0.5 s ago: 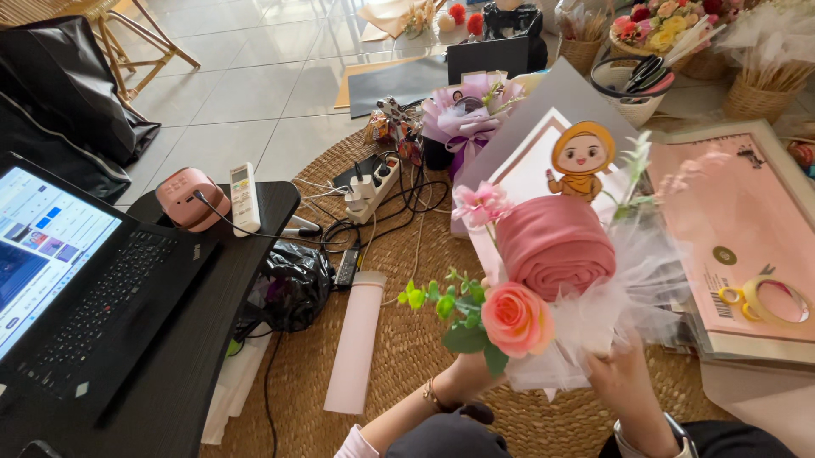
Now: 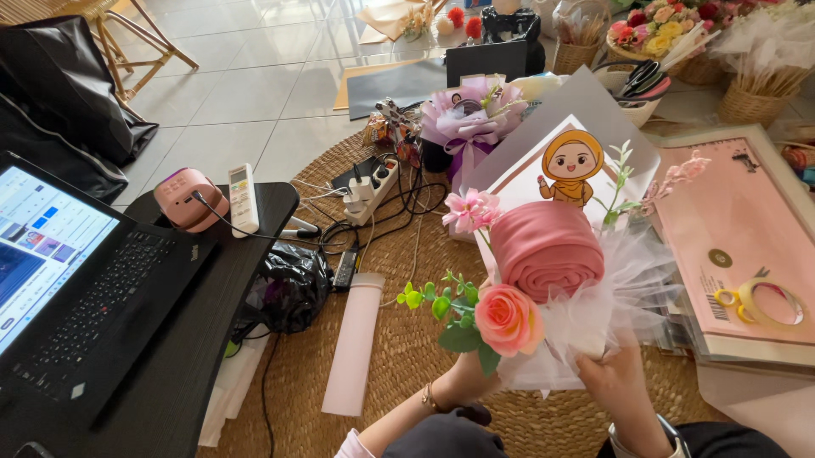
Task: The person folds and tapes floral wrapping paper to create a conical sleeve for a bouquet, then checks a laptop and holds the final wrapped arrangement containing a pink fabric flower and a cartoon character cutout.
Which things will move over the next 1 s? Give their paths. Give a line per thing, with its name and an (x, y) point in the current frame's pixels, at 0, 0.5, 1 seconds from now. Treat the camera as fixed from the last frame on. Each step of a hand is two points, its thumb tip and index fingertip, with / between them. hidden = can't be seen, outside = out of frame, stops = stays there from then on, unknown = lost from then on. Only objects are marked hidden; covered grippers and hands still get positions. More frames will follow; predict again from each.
left hand: (511, 391)/(510, 375) (533, 383)/(514, 357) (487, 323)/(497, 314)

